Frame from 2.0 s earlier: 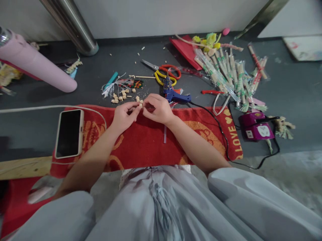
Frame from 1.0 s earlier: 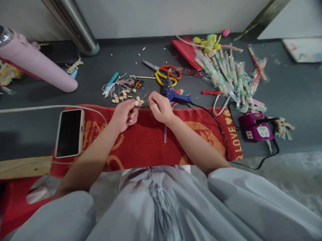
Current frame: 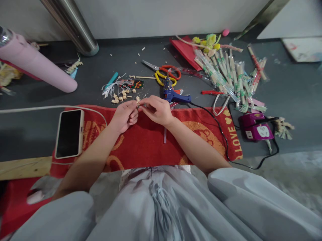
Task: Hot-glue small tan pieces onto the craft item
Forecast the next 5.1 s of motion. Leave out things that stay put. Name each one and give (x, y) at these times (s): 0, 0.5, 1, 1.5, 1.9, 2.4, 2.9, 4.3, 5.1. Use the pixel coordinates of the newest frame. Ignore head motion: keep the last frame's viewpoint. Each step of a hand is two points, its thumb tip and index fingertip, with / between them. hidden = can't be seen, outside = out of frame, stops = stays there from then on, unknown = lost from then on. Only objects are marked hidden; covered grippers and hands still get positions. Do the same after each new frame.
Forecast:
right hand: (141, 107)/(139, 104) (142, 108)/(142, 108) (144, 107)/(143, 107) (144, 108)/(143, 108) (145, 109)/(144, 108) (146, 108)/(145, 108) (146, 100)/(150, 107) (140, 108)/(143, 106) (140, 106)/(139, 101)

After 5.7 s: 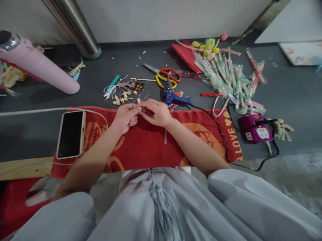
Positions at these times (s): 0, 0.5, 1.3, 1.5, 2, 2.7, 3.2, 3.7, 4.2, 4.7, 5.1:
left hand: (143, 110)/(137, 112) (144, 109)/(139, 111) (141, 106)/(138, 109) (138, 105)/(137, 109) (141, 104)/(138, 109) (144, 105)/(138, 108) (142, 103)/(134, 110) (142, 104)/(134, 109) (140, 105)/(140, 109) stops

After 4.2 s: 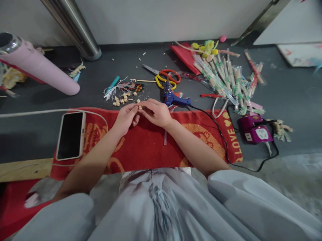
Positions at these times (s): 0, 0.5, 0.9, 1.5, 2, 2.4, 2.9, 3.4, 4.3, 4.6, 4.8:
left hand: (140, 106)/(140, 110) (140, 107)/(140, 110) (139, 107)/(139, 109) (142, 106)/(139, 111) (127, 95)/(127, 104) (124, 95)/(124, 101) (129, 99)/(127, 101) (140, 108)/(135, 105) (142, 112)/(141, 111) (143, 114)/(144, 114) (145, 116)/(145, 116)
right hand: (140, 110)/(137, 106) (140, 110)/(136, 106) (140, 110)/(136, 106) (140, 109)/(136, 104) (142, 106)/(139, 101) (146, 105)/(140, 101) (145, 106)/(140, 104) (146, 104)/(141, 103) (180, 103)/(177, 93) (174, 103)/(176, 93) (176, 103)/(176, 95)

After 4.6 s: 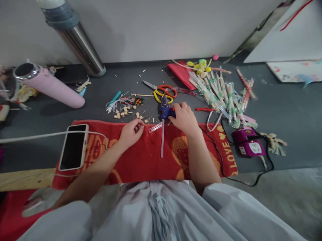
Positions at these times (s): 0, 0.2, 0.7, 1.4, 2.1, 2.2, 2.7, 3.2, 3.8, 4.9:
blue hot glue gun: (167, 110) (167, 110) (167, 109) (171, 103) (194, 93) (193, 93) (174, 101) (175, 100) (172, 100) (172, 99)
clear plastic wrapper: (156, 127) (156, 127) (156, 125) (162, 121) (167, 121) (168, 121) (164, 123) (163, 123) (154, 123) (154, 123)
left hand: (142, 127)/(143, 127) (143, 129)/(144, 128) (146, 127)/(147, 126) (153, 123)/(156, 121) (152, 125)/(154, 127) (153, 127)/(156, 129) (157, 131)/(159, 132) (156, 127)/(158, 128) (112, 106)/(118, 103) (115, 117)/(124, 114)
right hand: (171, 117)/(173, 108) (172, 116)/(173, 109) (172, 115)/(172, 108) (175, 111)/(176, 102) (183, 93)/(182, 97) (182, 93)/(180, 99) (167, 103)/(164, 107) stops

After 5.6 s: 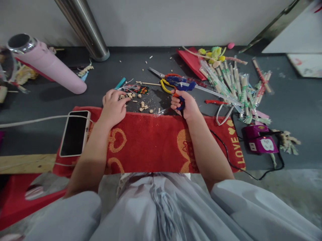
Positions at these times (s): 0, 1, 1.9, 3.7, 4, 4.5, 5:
blue hot glue gun: (183, 86) (183, 86) (183, 86) (184, 84) (185, 85) (181, 85) (174, 91)
tiny tan stick piece: (146, 62) (146, 62) (146, 62) hidden hidden (144, 86) (141, 87)
left hand: (123, 106)/(131, 102) (123, 102)/(125, 96) (131, 106)/(132, 97) (145, 59)/(146, 60) (144, 56)/(144, 57) (142, 90)/(142, 88) (140, 88)/(139, 88)
right hand: (175, 91)/(174, 92) (174, 89)/(174, 93) (174, 91)/(173, 92) (177, 85)/(172, 89) (177, 86)/(172, 89) (172, 91)/(171, 95) (167, 99)/(169, 102)

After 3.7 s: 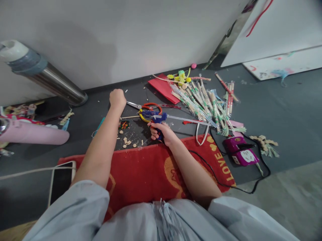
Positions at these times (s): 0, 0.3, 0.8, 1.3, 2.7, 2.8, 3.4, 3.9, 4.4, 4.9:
blue hot glue gun: (157, 120) (158, 121) (155, 123) (149, 130) (148, 132) stops
tiny tan stick piece: hidden hidden (122, 130) (120, 130) (114, 136) (114, 137) (117, 140) (118, 141) (119, 141) (118, 136)
left hand: (122, 96)/(124, 96) (119, 98)/(120, 97) (122, 132)/(122, 129) (120, 130)/(119, 129) (115, 130)/(114, 135) (114, 130)/(114, 136) (117, 134)/(114, 141) (118, 135)/(115, 142) (120, 138)/(116, 140) (118, 135)/(117, 135)
right hand: (151, 124)/(149, 125) (151, 125)/(149, 125) (147, 130)/(149, 132) (145, 138)/(148, 139) (146, 145)/(147, 140) stops

